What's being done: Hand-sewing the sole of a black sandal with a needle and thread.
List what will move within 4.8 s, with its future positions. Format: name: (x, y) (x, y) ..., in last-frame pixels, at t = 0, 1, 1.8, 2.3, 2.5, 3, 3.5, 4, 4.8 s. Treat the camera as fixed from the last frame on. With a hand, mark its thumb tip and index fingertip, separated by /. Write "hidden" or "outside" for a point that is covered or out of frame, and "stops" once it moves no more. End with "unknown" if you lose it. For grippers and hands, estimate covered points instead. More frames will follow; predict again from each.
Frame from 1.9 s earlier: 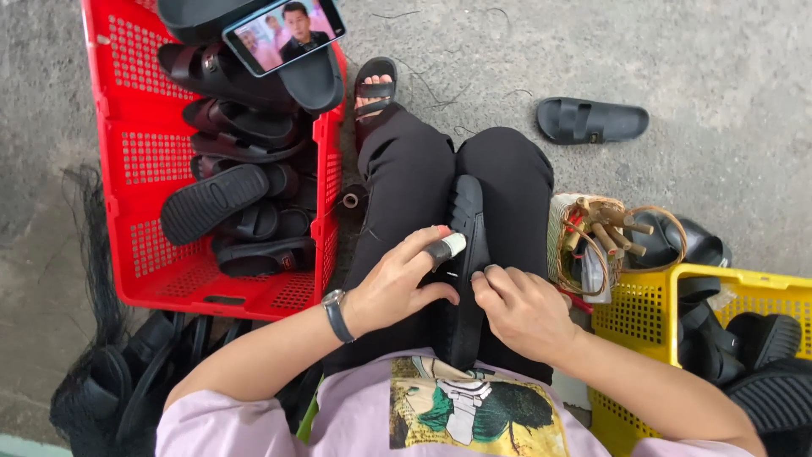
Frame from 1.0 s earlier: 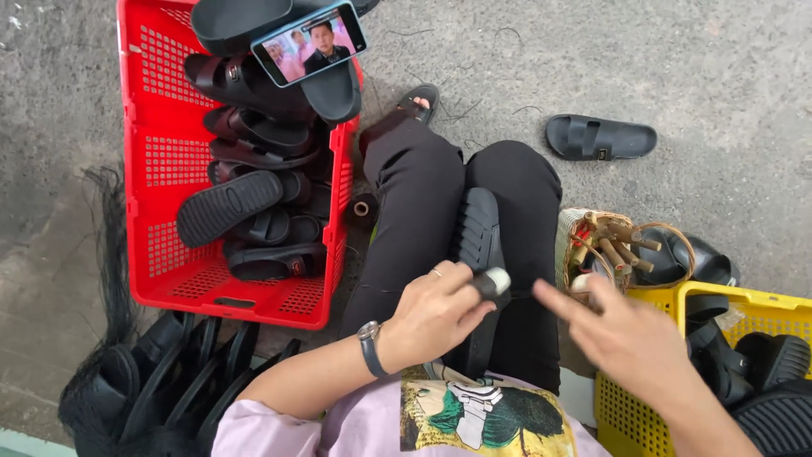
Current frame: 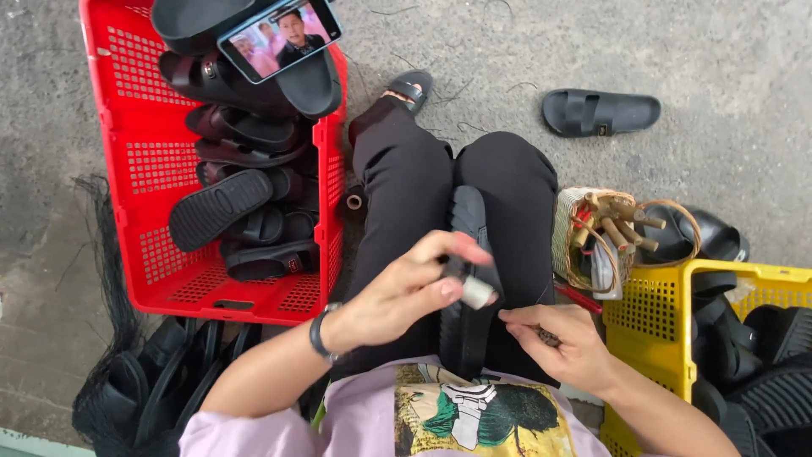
sewing awl with hooked needle: (543, 334) (499, 286) (509, 292) (493, 287) (491, 284) (504, 293) (506, 318) (539, 334) (528, 311)
black sewing thread: (485, 302) (372, 240) (413, 269) (441, 288) (452, 296) (454, 291) (389, 290) (386, 290) (471, 250)
left hand: (453, 289)/(472, 303) (465, 306)/(448, 251) (473, 302)/(435, 279) (456, 316)/(429, 318) (437, 339)/(451, 320) (448, 304)/(451, 280) (471, 313)/(463, 322) (479, 319)/(470, 318) (445, 176)/(471, 198)
right hand: (514, 330)/(504, 320) (519, 294)/(482, 271) (521, 294)/(481, 278) (501, 296)/(488, 271) (501, 297)/(492, 271) (520, 305)/(485, 278) (527, 332)/(512, 325) (545, 339)/(536, 322) (504, 304)/(488, 304)

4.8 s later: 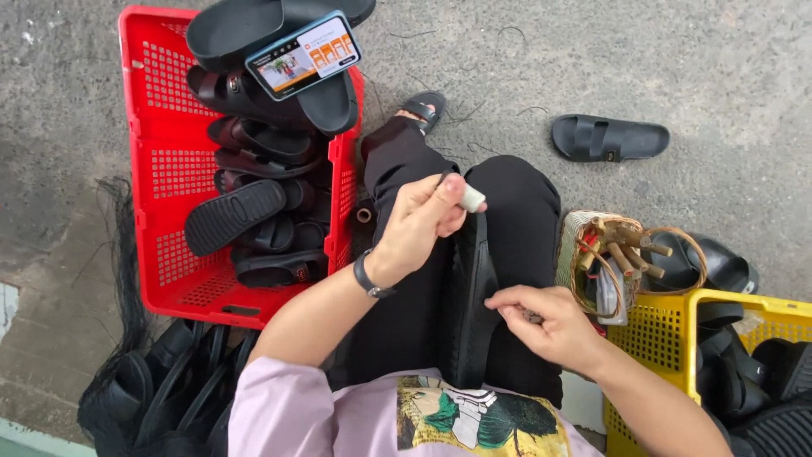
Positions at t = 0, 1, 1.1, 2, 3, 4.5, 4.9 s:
black sandal with ridged sole: (471, 294) (472, 291) (471, 291) (466, 286) (486, 282) (461, 278) (468, 257)
sewing awl with hooked needle: (530, 315) (509, 292) (502, 292) (539, 302) (550, 320) (483, 272) (508, 293)
black sewing thread: (475, 251) (385, 243) (383, 243) hidden hidden (456, 271) (378, 262)
left hand: (451, 179)/(476, 201) (466, 309)/(464, 253) (472, 303)/(460, 255) (481, 307)/(468, 274) (474, 262)/(490, 286) (457, 278)/(449, 256) (466, 278)/(477, 273)
right hand: (507, 307)/(491, 306) (535, 304)/(494, 272) (508, 299)/(484, 277) (551, 321)/(566, 333) (525, 311)/(512, 308) (486, 283)/(480, 257) (528, 302)/(507, 283)

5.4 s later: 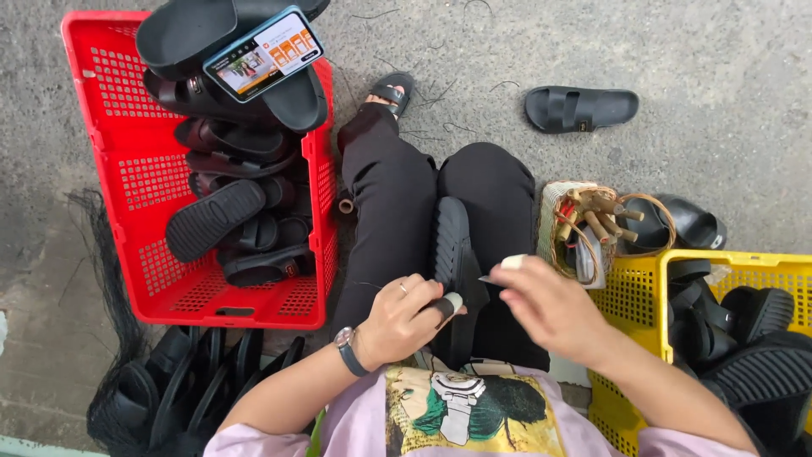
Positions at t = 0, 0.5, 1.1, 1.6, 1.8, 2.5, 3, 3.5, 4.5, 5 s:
sewing awl with hooked needle: (497, 282) (539, 281) (504, 303) (491, 280) (489, 278) (481, 284) (504, 300) (510, 276) (490, 271) (482, 275)
black sewing thread: (368, 284) (500, 253) (454, 245) (370, 232) (363, 238) (450, 280) (369, 285) (361, 275) hidden hidden
left hand: (460, 302)/(438, 314) (466, 306)/(428, 310) (428, 164)/(434, 202) (452, 290)/(428, 262) (454, 290)/(427, 266) (444, 300)/(447, 285) (462, 292)/(462, 293) (462, 296)/(423, 271) (450, 280)/(437, 247) (455, 291)/(436, 257)
right hand: (507, 295)/(494, 273) (548, 294)/(531, 257) (483, 295)/(471, 294) (505, 283)/(469, 266) (509, 286)/(471, 264) (483, 290)/(480, 267) (523, 309)/(502, 294) (490, 309)/(490, 239) (501, 272)/(466, 257) (492, 281)/(464, 259)

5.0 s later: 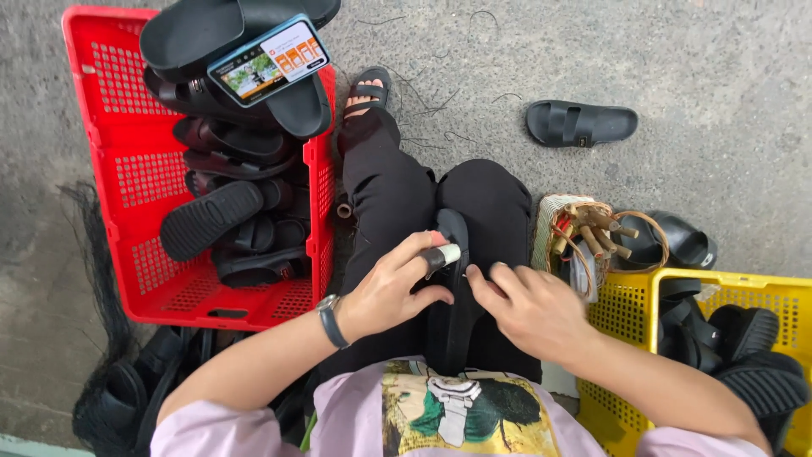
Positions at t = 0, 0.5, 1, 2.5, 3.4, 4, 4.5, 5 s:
black sandal with ridged sole: (452, 292) (461, 284) (456, 285) (456, 282) (454, 293) (452, 287) (466, 280) (467, 288)
sewing awl with hooked needle: (485, 281) (486, 279) (566, 276) (501, 272) (479, 275) (479, 270) hidden hidden
black sewing thread: hidden hidden (374, 252) (420, 250) (367, 256) (442, 267) hidden hidden
left hand: (459, 295)/(441, 261) (442, 299)/(457, 294) (465, 293)/(466, 283) (345, 181)/(343, 166) (464, 290)/(425, 268) (439, 272)/(433, 252) (454, 332)/(451, 308) (442, 281)/(450, 284)
right hand: (494, 287)/(467, 264) (489, 288)/(480, 266) (566, 286)/(532, 261) (508, 277)/(474, 259) (489, 279)/(470, 262) (488, 277)/(468, 256) (498, 285)/(489, 260) unknown

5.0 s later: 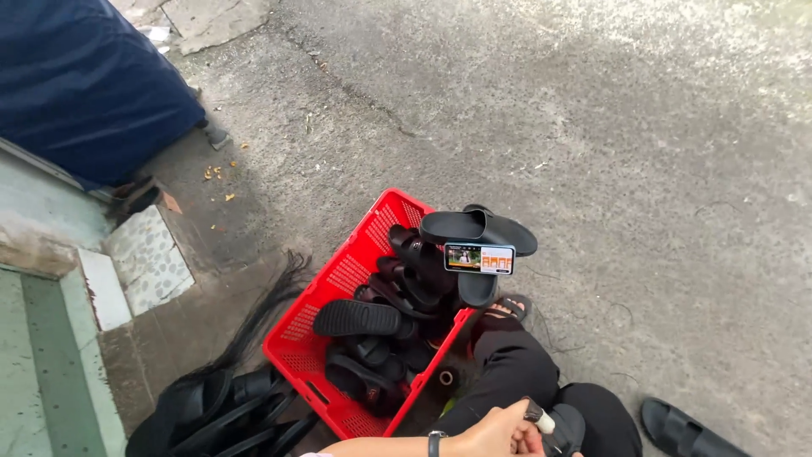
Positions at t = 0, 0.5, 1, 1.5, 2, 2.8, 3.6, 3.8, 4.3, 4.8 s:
black sandal with ridged sole: (559, 443) (563, 443) (559, 426) (550, 431) (551, 434) (544, 423) (542, 432) (542, 430) (552, 412) (554, 424)
sewing awl with hooked needle: hidden hidden hidden outside outside (589, 430) (577, 425) (575, 420) outside (599, 449)
black sewing thread: hidden hidden hidden hidden hidden hidden (553, 395) (545, 406) (495, 357) (496, 353)
left hand: (531, 433)/(537, 441) outside outside (550, 446)/(537, 395) (582, 356)/(585, 379) (552, 415)/(536, 385) (534, 405)/(549, 397) (540, 418)/(542, 390) (559, 423)/(570, 420) (552, 440)/(546, 391)

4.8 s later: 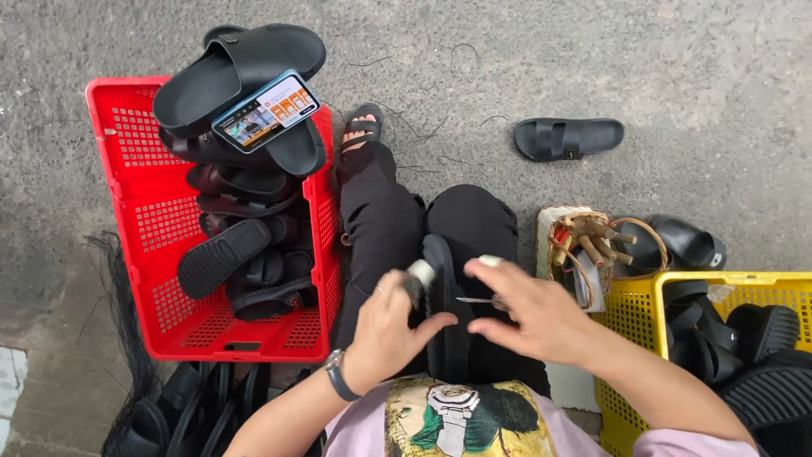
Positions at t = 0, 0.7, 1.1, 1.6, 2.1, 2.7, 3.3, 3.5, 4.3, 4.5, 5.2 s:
black sandal with ridged sole: (445, 307) (442, 314) (436, 314) (434, 319) (435, 321) (438, 309) (443, 302) (446, 303) (452, 304) (452, 304) (437, 310)
sewing awl with hooked needle: (490, 301) (490, 304) (471, 284) (469, 286) (452, 292) (456, 280) (474, 296) (556, 286) (501, 277) (491, 275) (468, 286)
black sewing thread: (359, 284) (415, 259) (357, 264) (351, 277) (352, 276) (426, 283) (371, 285) (477, 287) (428, 228) (414, 244) (354, 276)
left hand: (452, 319)/(423, 284) (380, 177)/(397, 196) (431, 302)/(407, 288) (438, 308)/(409, 294) (441, 308)/(404, 288) (426, 304)/(419, 278) (451, 320)/(446, 321) (455, 320)/(437, 325) (401, 108)/(431, 146) (357, 148)/(360, 166) (445, 304)/(415, 276)
right hand: (486, 320)/(478, 267) (473, 299)/(463, 296) (488, 281)/(447, 272) (491, 287)/(451, 275) (465, 299)/(445, 281) (480, 283)/(453, 267) (504, 306)/(481, 296) (551, 285)/(537, 263) (479, 275)/(466, 274) (488, 283)/(467, 268) (489, 296)/(450, 272)

